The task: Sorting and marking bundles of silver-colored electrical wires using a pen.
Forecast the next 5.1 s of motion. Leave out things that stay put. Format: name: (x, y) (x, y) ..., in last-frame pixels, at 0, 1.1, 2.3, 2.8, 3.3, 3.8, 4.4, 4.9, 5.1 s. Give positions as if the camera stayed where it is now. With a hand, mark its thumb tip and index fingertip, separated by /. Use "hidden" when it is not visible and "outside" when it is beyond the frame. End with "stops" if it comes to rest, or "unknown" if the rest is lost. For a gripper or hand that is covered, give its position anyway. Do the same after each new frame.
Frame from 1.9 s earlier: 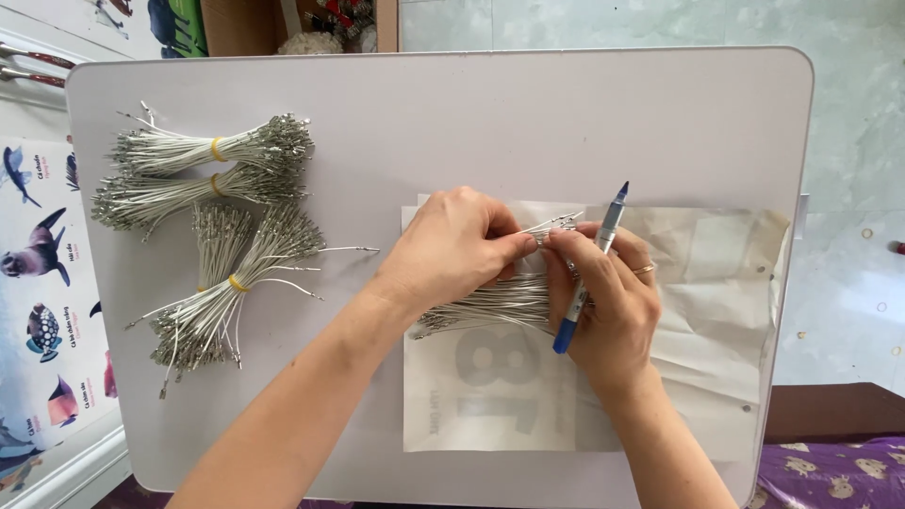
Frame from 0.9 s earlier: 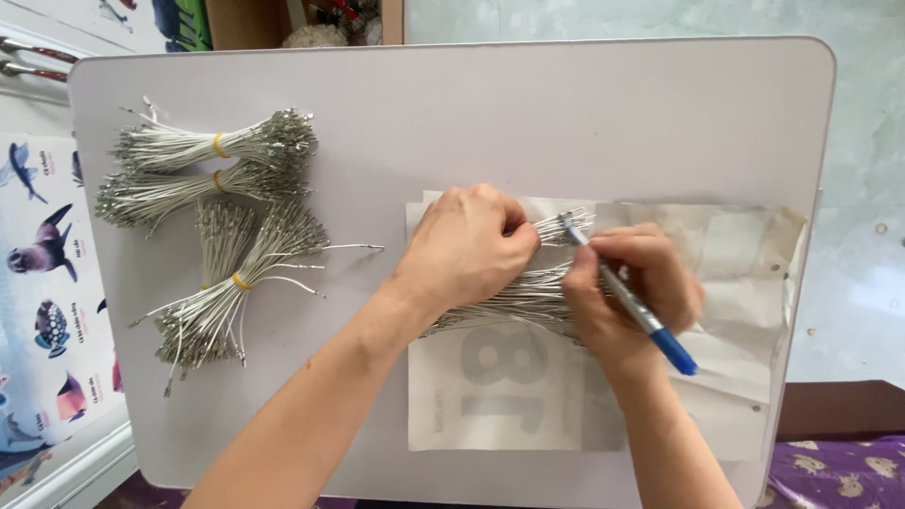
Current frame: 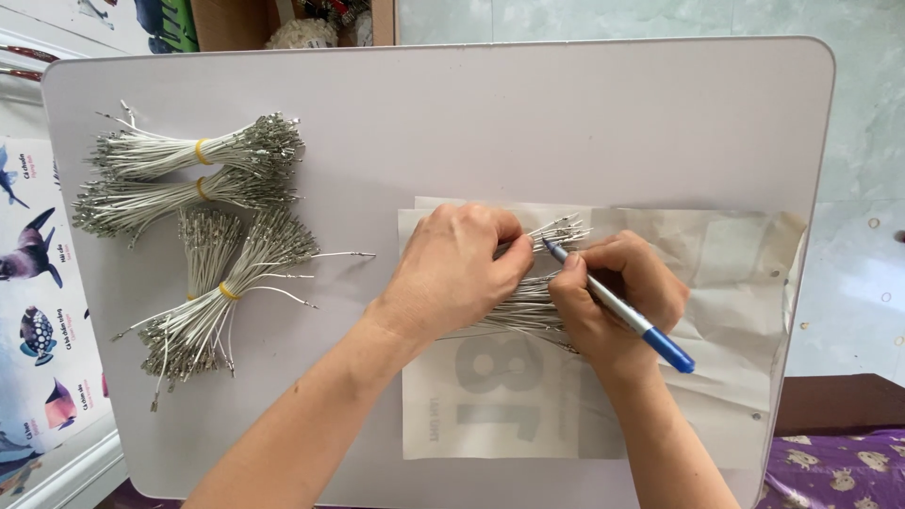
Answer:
blue and silver marker pen: (618, 305) (628, 312) (630, 323) (622, 316) (627, 321) (643, 277) (643, 269) (634, 252) (652, 264)
right hand: (576, 256)/(591, 270) (586, 260)/(605, 272) (588, 268)/(607, 278) (582, 261)/(601, 271) (585, 265)/(604, 276) (608, 223)/(620, 222) (569, 242)/(624, 214) (562, 229)/(617, 211) (612, 240)/(655, 216)

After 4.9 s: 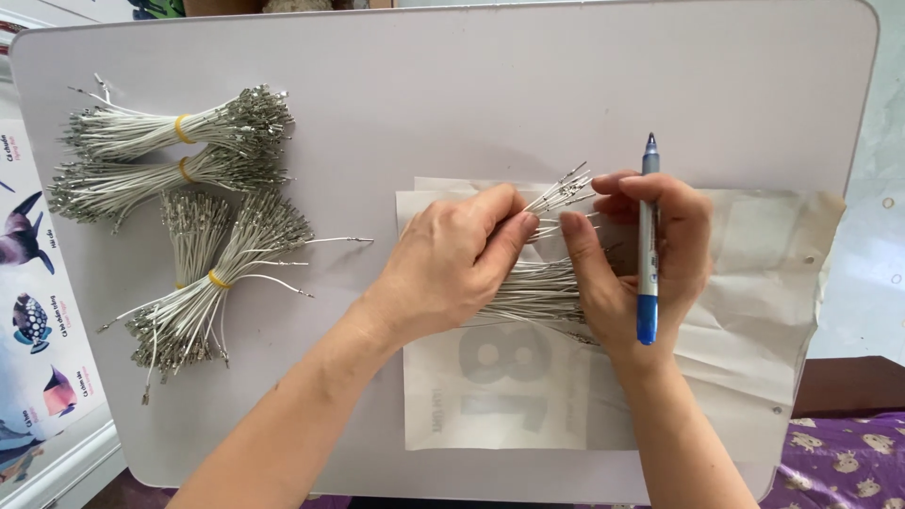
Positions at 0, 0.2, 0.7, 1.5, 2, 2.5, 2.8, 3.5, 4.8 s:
blue and silver marker pen: (649, 239) (671, 254) (611, 312) (623, 317) (623, 320) (661, 291) (565, 314) (573, 344) (511, 367)
small bunch of silver wires: (529, 212) (527, 210) (527, 211) (527, 211) (526, 211) (519, 204) (495, 182) (347, 124) (418, 178)
left hand: (526, 216)/(516, 232) (525, 210)/(511, 232) (524, 213)/(506, 236) (525, 212)/(503, 236) (524, 211)/(508, 230) (520, 208)/(518, 225) (494, 197)/(516, 163) (357, 104)/(373, 60) (388, 148)/(414, 113)
right hand: (571, 214)/(631, 194) (627, 227)/(676, 200) (573, 254)/(586, 255) (582, 258)/(597, 262) (581, 259)/(594, 263) (634, 254)/(637, 233) (521, 289)/(530, 277) (547, 302)/(543, 304) (457, 324)/(477, 315)

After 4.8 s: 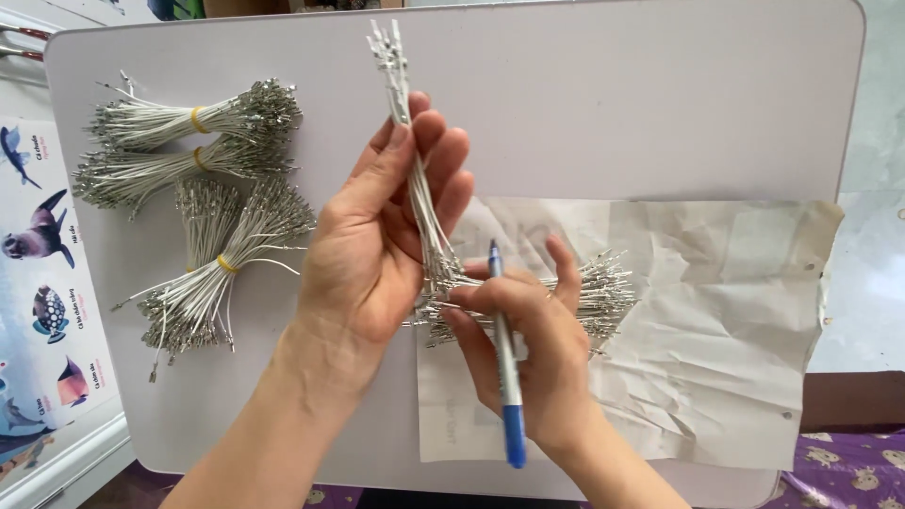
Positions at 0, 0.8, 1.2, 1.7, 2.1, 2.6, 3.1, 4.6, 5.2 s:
blue and silver marker pen: (505, 352) (508, 337) (513, 337) (585, 312) (619, 298) (576, 321) (553, 319) (631, 263) (647, 273)
small bunch of silver wires: (416, 167) (447, 157) (422, 170) (460, 177) (452, 212) (464, 218) (455, 218) (456, 156) (480, 149)
single silver wire: hidden hidden hidden (525, 235) (566, 217) (560, 257) (526, 289) (516, 258) (523, 267)
left hand: (387, 137)/(412, 104) (452, 167)/(480, 182) (399, 157)/(437, 166) (504, 232)/(515, 193) (507, 254)/(509, 251) (507, 255)/(512, 250) (490, 251)/(491, 265) (487, 185)/(460, 152) (521, 247)/(523, 254)
right hand: (453, 311)/(471, 299) (474, 301)/(477, 291) (473, 295)/(488, 282) (537, 270)/(549, 259) (551, 256)/(562, 246) (521, 276)/(539, 265) (523, 278)/(521, 264) (558, 236)/(551, 233) (579, 241)/(583, 232)

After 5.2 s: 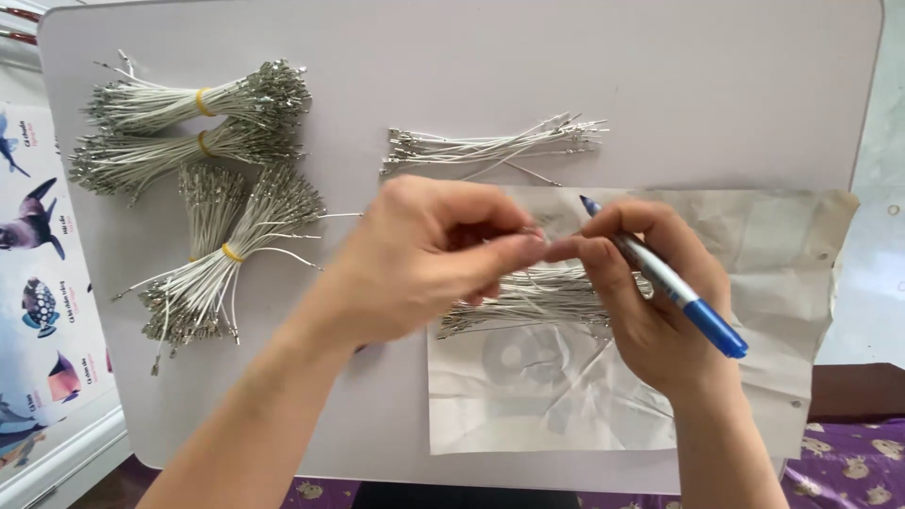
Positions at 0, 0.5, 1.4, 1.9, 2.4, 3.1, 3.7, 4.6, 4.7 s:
blue and silver marker pen: (663, 276) (683, 278) (641, 283) (638, 396) (648, 395) (710, 387) (657, 326) (671, 314) (670, 312)
single silver wire: (534, 269) (489, 288) (535, 261) (537, 264) (524, 264) (490, 258) (478, 138) (469, 155) (469, 155)
left hand: (535, 248)/(535, 255) (439, 204)/(454, 197) (511, 251)/(518, 246) (527, 279)/(520, 276) (517, 275)/(513, 272) (532, 265)/(531, 265) (550, 181)/(553, 168) (537, 275)/(523, 271) (528, 267)/(512, 266)
right hand: (592, 242)/(596, 232) (598, 264)/(621, 232) (552, 269)/(591, 232) (591, 321)/(603, 286) (603, 315)/(612, 285) (610, 324)/(688, 303) (576, 325)/(622, 271) (606, 305)/(653, 254) (598, 302)/(645, 251)

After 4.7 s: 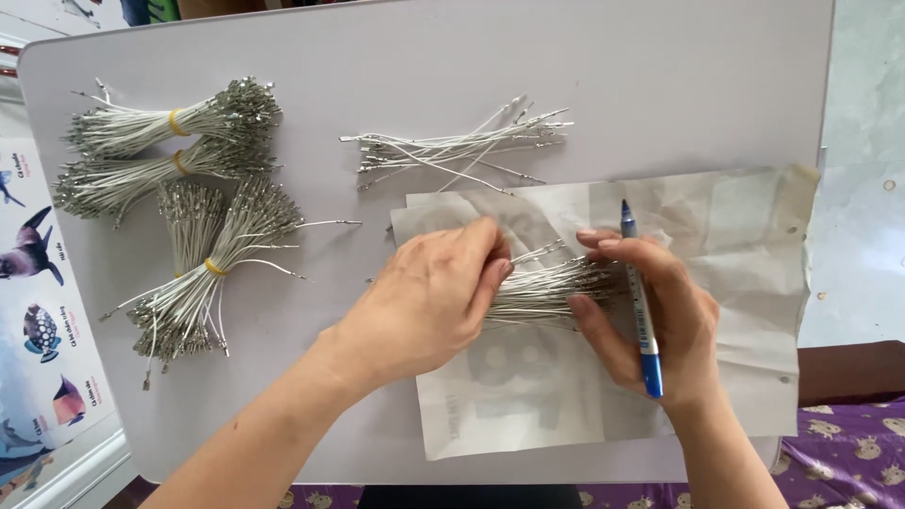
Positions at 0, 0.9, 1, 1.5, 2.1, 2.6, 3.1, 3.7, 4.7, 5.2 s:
blue and silver marker pen: (641, 298) (660, 281) (663, 278) (670, 280) (685, 282) (653, 289) (601, 369) (672, 291) (701, 295) (684, 349)
thin bunch of silver wires: (515, 260) (518, 271) (509, 272) (494, 259) (507, 279) (523, 296) (500, 302) (519, 282) (512, 274) (508, 273)
left hand: (502, 264)/(489, 264) (525, 292)/(506, 271) (508, 282)/(498, 273) (511, 266)/(489, 268) (519, 297)/(506, 317) (551, 315)/(527, 329) (519, 338)/(538, 298) (503, 292)/(516, 316) (506, 279)/(534, 292) (505, 279)/(534, 286)
right hand: (574, 294)/(611, 241) (594, 266)/(630, 217) (597, 263)/(633, 216) (599, 262)/(635, 215) (652, 233)/(667, 199) (581, 254)/(607, 210) (518, 310)/(536, 289) (584, 260)/(635, 221) (595, 258)/(661, 217) (594, 266)/(654, 245)

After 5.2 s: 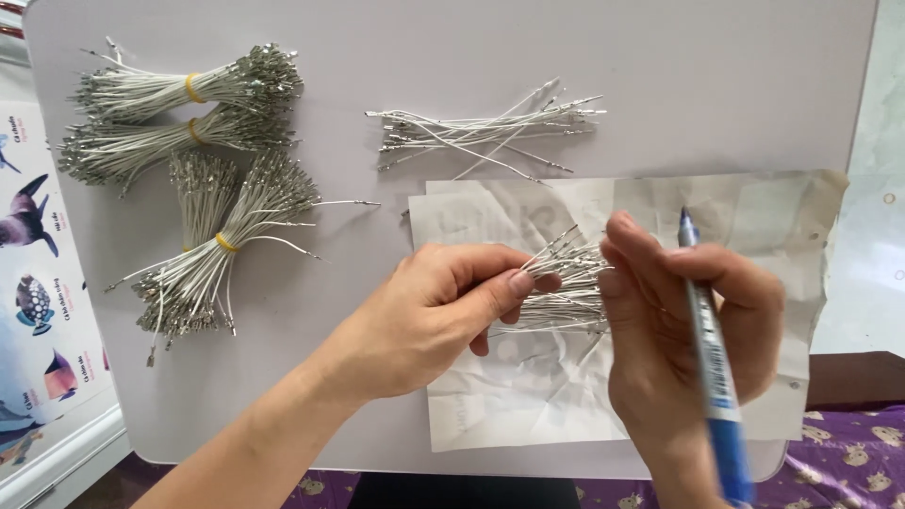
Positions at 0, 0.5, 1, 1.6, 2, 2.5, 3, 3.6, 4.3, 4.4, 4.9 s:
blue and silver marker pen: (713, 356) (610, 325) (647, 342) (639, 321) (597, 393) (654, 285) (645, 317) (584, 294) (558, 282) (607, 289) (625, 333)
large loose bundle of silver wires: (539, 307) (539, 307) (539, 307) (539, 307) (539, 347) (524, 346) stops
thin bunch of silver wires: (530, 269) (536, 271) (534, 275) (499, 240) (508, 222) (535, 257) (514, 234) (525, 240) (530, 233) (525, 233) (518, 231)
left hand: (529, 275)/(555, 284) (532, 285)/(550, 293) (523, 283)/(549, 295) (491, 242)/(506, 252) (502, 226)/(505, 214) (532, 263)/(539, 250) (525, 243)/(521, 229) (512, 236)/(523, 236) (514, 249)/(510, 241) (510, 242)/(506, 233) (509, 230)/(495, 233)
right hand: (620, 266)/(686, 248) (575, 290)/(601, 265) (582, 280)/(639, 297) (559, 298)/(627, 282) (567, 357)/(577, 365) (574, 252)/(628, 224) (602, 256)/(616, 242) (552, 261)/(570, 237) (559, 245)/(561, 223) (552, 249)/(599, 222) (569, 275)/(591, 256)

